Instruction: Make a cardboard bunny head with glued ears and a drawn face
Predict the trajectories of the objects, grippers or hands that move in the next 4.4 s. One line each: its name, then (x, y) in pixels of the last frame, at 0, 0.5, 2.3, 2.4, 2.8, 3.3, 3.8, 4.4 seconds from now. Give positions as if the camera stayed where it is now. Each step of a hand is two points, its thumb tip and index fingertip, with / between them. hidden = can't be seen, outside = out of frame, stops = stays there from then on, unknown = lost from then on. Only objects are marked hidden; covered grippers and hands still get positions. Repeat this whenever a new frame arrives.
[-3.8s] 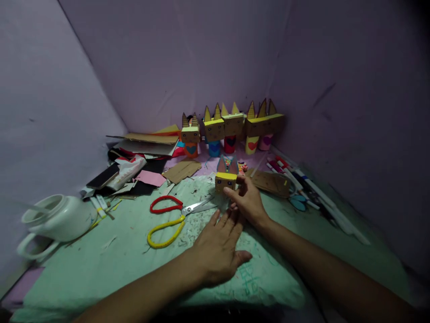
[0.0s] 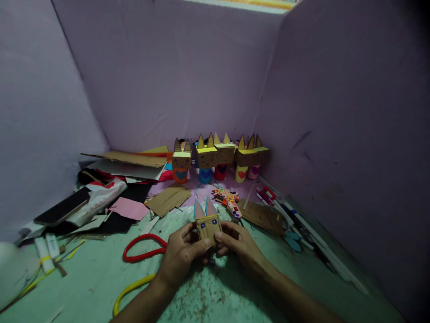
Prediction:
cardboard bunny head: (208, 228) (208, 229) (193, 218) (196, 218) (194, 218) (196, 220) (194, 222) (198, 223)
left hand: (212, 238)/(207, 226) (211, 238)/(208, 226) (197, 228)/(193, 220) (197, 228)/(193, 219) (201, 231)/(193, 219) (201, 231)/(191, 218) (201, 233)/(192, 220) (197, 234)/(197, 221)

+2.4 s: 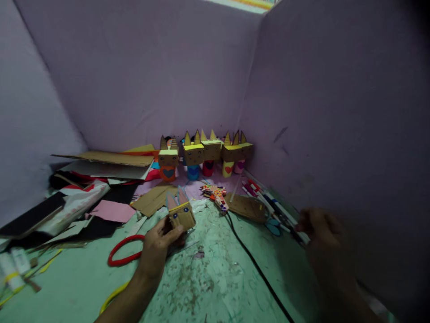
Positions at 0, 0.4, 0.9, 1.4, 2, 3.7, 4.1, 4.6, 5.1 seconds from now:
cardboard bunny head: (181, 215) (180, 215) (182, 217) (180, 219) (184, 220) (191, 225) (186, 220) stops
left hand: (183, 225)/(179, 216) (187, 227)/(179, 216) (186, 227)/(177, 216) (187, 229)/(178, 217) (183, 231)/(183, 218) (181, 241)/(180, 245) (171, 229)/(176, 237) (161, 217)/(156, 237) (166, 214)/(168, 229)
right hand: (307, 207)/(302, 215) (366, 218)/(360, 225) (358, 241)/(350, 242) (357, 238)/(354, 260) (240, 216)/(243, 202) (192, 232)/(203, 212) (187, 227)/(198, 209) (188, 226)/(195, 211) (188, 223)/(196, 210)

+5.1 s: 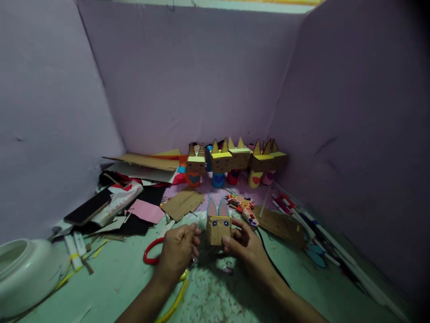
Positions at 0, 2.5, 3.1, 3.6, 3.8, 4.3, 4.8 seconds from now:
cardboard bunny head: (219, 229) hidden (211, 225) (217, 237) stops
white marker with blue band: (80, 243) (218, 200) (256, 200) (262, 201) (259, 201) (214, 251) (229, 307)
white marker cap: hidden (201, 181) (254, 178) (270, 181) (265, 181) (192, 224) (205, 291)
right hand: (223, 237)/(227, 223) (228, 222)/(222, 219) (259, 216)/(254, 219) (254, 217)/(252, 214) (252, 219)/(250, 217) (233, 271)/(219, 273) (233, 301)/outside

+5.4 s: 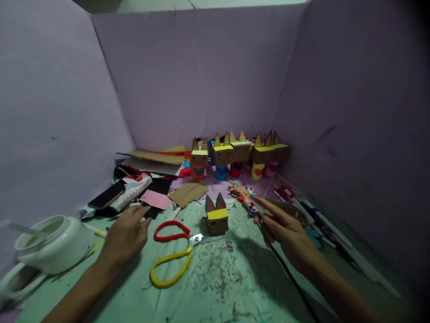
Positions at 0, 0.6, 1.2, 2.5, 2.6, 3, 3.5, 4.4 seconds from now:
cardboard bunny head: (217, 220) (216, 212) (223, 204) (229, 201) (229, 201) (223, 207) (219, 211) (229, 223)
white marker with blue band: (263, 221) (232, 206) (240, 201) (245, 203) (245, 203) (240, 206) (249, 205) (260, 239)
left hand: (154, 218)/(157, 209) (214, 222)/(211, 202) (197, 213)/(194, 220) (204, 212)/(199, 207) (205, 213)/(196, 209) (208, 208)/(205, 204) (221, 222)/(221, 208) (232, 235)/(226, 216)
right hand: (259, 214)/(249, 201) (223, 226)/(224, 194) (230, 213)/(233, 190) (235, 207)/(236, 190) (235, 208)/(236, 191) (230, 215)/(231, 194) (238, 207)/(241, 197) (234, 230)/(236, 229)

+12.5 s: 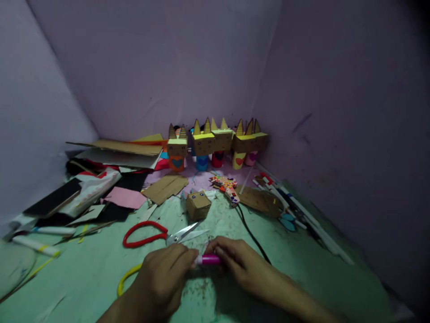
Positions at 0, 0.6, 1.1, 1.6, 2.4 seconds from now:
pink marker: (211, 259) (214, 241) (215, 238) (227, 217) (216, 189)
clear marker cap: (198, 260) (178, 235) (165, 220) hidden hidden
left hand: (186, 265)/(202, 257) (170, 229)/(167, 248) (166, 220)/(169, 219) (188, 225)/(177, 195) (197, 218)/(188, 191)
right hand: (214, 253)/(206, 265) (217, 241)/(206, 249) (218, 236)/(206, 244) (233, 222)/(231, 220) (203, 211)/(211, 186)

